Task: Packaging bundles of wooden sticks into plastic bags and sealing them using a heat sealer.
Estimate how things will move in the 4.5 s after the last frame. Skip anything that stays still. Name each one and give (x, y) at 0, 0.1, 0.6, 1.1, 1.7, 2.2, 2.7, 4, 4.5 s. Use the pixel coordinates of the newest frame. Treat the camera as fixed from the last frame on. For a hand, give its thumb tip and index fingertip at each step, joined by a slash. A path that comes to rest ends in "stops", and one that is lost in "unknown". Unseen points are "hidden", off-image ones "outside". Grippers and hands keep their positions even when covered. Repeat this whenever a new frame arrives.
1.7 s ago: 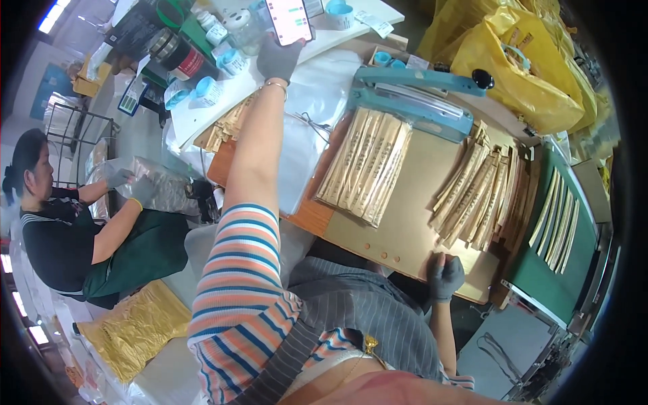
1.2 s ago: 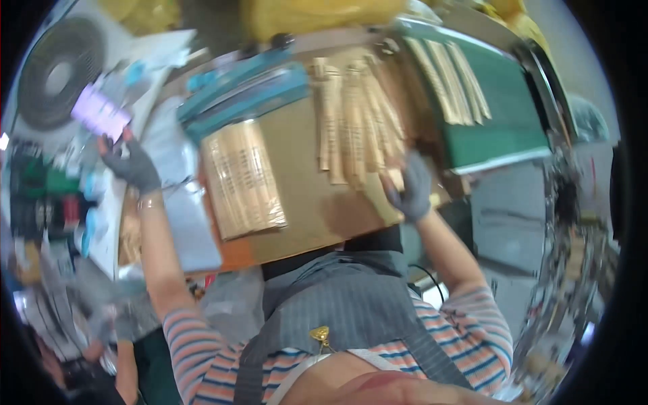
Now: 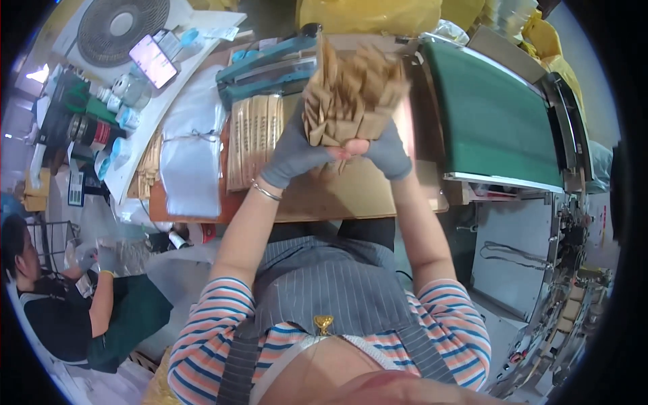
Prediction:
bundle of paper-wrapped wooden sticks: (349, 101) (339, 131) (326, 232) (312, 227) (335, 231) (335, 225) (347, 132) (292, 130) (292, 125)
small clear plastic bag: hidden hidden hidden (196, 171) (272, 149) (332, 194) (350, 142) (290, 125) (291, 122)
left hand: (345, 154)/(328, 100) (332, 162)/(318, 104) (299, 207)/(303, 199) (186, 182)/(186, 185) (246, 124)/(256, 136) (329, 251)/(309, 251) (291, 115)/(287, 116) (283, 104)/(284, 101) (277, 100)/(279, 103)
right hand: (349, 141)/(362, 87) (340, 156)/(354, 89) (296, 180)/(286, 179) (286, 165)/(278, 166) (335, 164)/(313, 144) (357, 226)/(337, 216) (388, 95)/(395, 95) (291, 15)/(301, 12) (312, 47)/(320, 46)

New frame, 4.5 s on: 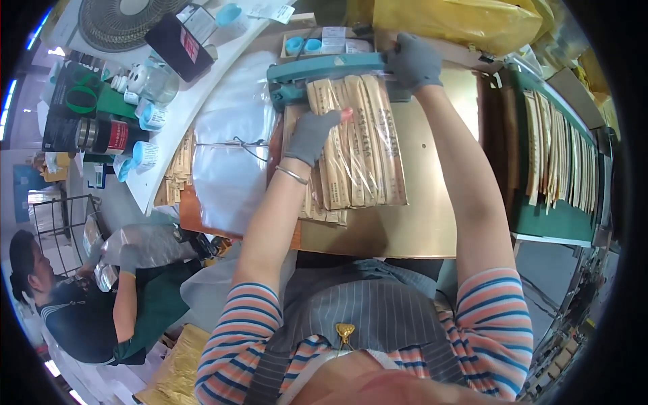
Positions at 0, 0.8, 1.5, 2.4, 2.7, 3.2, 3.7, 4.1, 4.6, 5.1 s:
bundle of paper-wrapped wooden sticks: (357, 140) (340, 151) (214, 301) (224, 299) hidden hidden hidden hidden hidden hidden
small clear plastic bag: (357, 137) (340, 149) (214, 301) (224, 299) hidden hidden hidden hidden hidden hidden
sealed packs of wooden sticks: (314, 187) (349, 187) (216, 313) (225, 300) hidden hidden hidden hidden hidden hidden
large translucent plastic sack: (211, 283) (211, 283) (262, 306) (220, 299) (227, 279) stops
bundle of paper-wrapped wooden sticks: hidden (479, 152) (479, 152) (479, 152) (479, 152) (476, 139) (446, 138) (443, 136) (425, 140) (430, 185)
left hand: (347, 112)/(345, 112) (323, 157)/(334, 156) (232, 334)/(236, 340) (197, 335)/(202, 339) (197, 303)/(186, 290) (387, 160)/(379, 143) (418, 150)/(411, 124) (418, 149)/(411, 123) (428, 107)/(420, 111) (416, 212)/(412, 143)
right hand: (391, 48)/(399, 49) (356, 162)/(370, 143) (240, 311)/(216, 291) (231, 273)/(195, 262) (367, 208)/(385, 179) (473, 121)/(494, 119) (572, 149)/(576, 156) (511, 140)/(527, 131) (422, 124)/(433, 121) (431, 217)/(445, 138)

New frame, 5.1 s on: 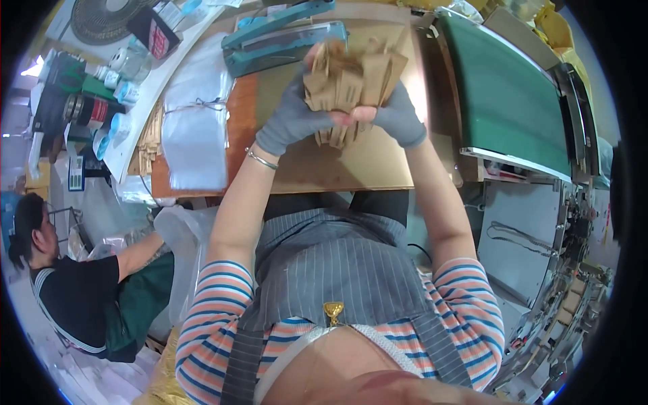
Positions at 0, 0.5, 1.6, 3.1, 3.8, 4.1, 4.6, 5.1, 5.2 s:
bundle of paper-wrapped wooden sticks: (349, 86) (316, 214) (312, 222) (338, 89) (297, 136) (307, 114) (296, 90) (288, 97) (270, 120)
small clear plastic bag: hidden hidden (248, 155) (342, 103) (296, 132) (306, 106) (296, 87) (287, 92) (269, 116)
left hand: (349, 121)/(334, 67) (304, 171)/(333, 154) (237, 125)/(247, 131) (284, 68)/(279, 77) (310, 61)/(313, 47) (311, 97)/(307, 94) (289, 75)/(289, 76) (282, 79)/(286, 78) (264, 103)/(259, 100)
right hand: (356, 112)/(360, 54) (301, 153)/(284, 132) (304, 149)/(286, 131) (402, 54)/(403, 49) (345, 75)/(353, 71) (328, 21)/(340, 21) (328, 9)/(334, 9) (343, 54)/(357, 39) (343, 136)/(356, 107)

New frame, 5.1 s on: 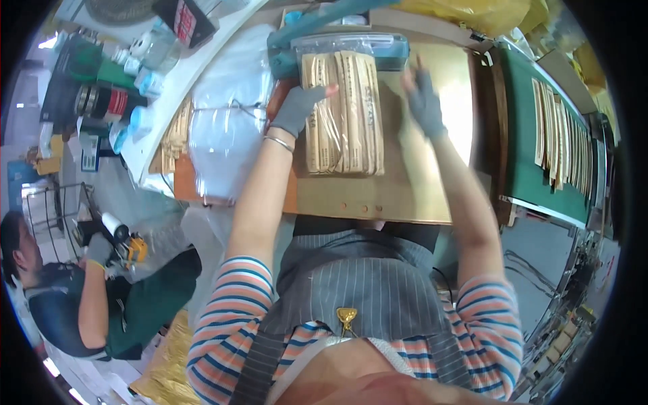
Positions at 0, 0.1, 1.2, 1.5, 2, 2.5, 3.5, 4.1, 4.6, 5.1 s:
bundle of paper-wrapped wooden sticks: (342, 113) (320, 136) stops
small clear plastic bag: (342, 107) (318, 130) (317, 136) stops
small clear plastic bag: hidden hidden (363, 173) (297, 220) (286, 194) (271, 195) (273, 199) (280, 194) (271, 199) (262, 202)
left hand: (336, 88)/(337, 85) (311, 111)/(305, 105) (317, 197)/(341, 203) (289, 205)/(302, 175) (341, 183)/(338, 165) (310, 181)/(309, 168) (307, 183)/(311, 177) (316, 181)/(321, 176) (304, 187)/(309, 185) (295, 192)/(297, 182)
right hand: (407, 75)/(420, 57) (392, 162)/(409, 132) (389, 145)/(387, 148) (378, 164)/(382, 145) (394, 183)/(399, 160) (398, 179)/(404, 157) unknown

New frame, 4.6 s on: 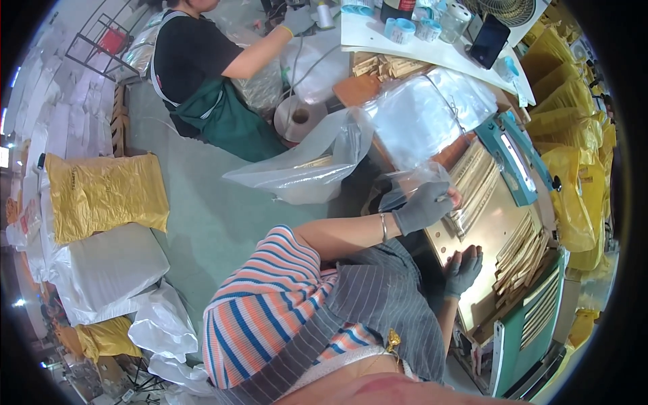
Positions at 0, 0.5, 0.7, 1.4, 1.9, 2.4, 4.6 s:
small clear plastic bag: (420, 182) (420, 177) (415, 175) (283, 102) (249, 84) hidden (335, 212)
left hand: (454, 201)/(454, 203) (456, 198)/(460, 195) (451, 189)/(455, 185) (322, 82)/(324, 76) (284, 49)/(273, 55) (244, 79)/(239, 83) (321, 167)/(319, 162)
right hand: (460, 254)/(476, 247) (461, 254)/(476, 247) (461, 253)/(477, 246) (464, 250)/(477, 248) (464, 252)/(477, 250) (457, 133)/(454, 122) (330, 157)/(332, 150)

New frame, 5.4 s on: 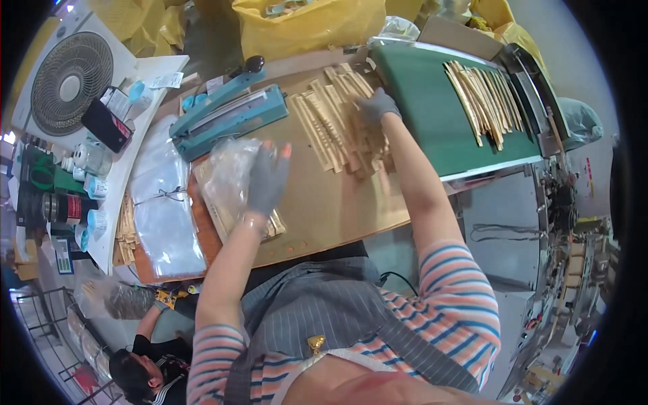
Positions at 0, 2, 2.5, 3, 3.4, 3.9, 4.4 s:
small clear plastic bag: (231, 174) (240, 221) (304, 236) (319, 183) (302, 201) (313, 209) (260, 183)
bundle of paper-wrapped wooden sticks: (339, 119) (291, 315) (305, 264) (309, 199) (288, 220) (296, 257) (245, 210)
left hand: (286, 149)/(271, 142) (278, 254)/(276, 240) (321, 272)/(305, 271) (272, 171)/(268, 166) (254, 199)/(257, 188) (260, 204)/(270, 186) (264, 179)/(259, 164)
right hand: (353, 98)/(380, 94) (269, 199)/(250, 189) (348, 222)/(354, 222) (363, 130)/(359, 128) (374, 135)/(368, 133) (371, 148)/(374, 118) (263, 99)/(276, 90)

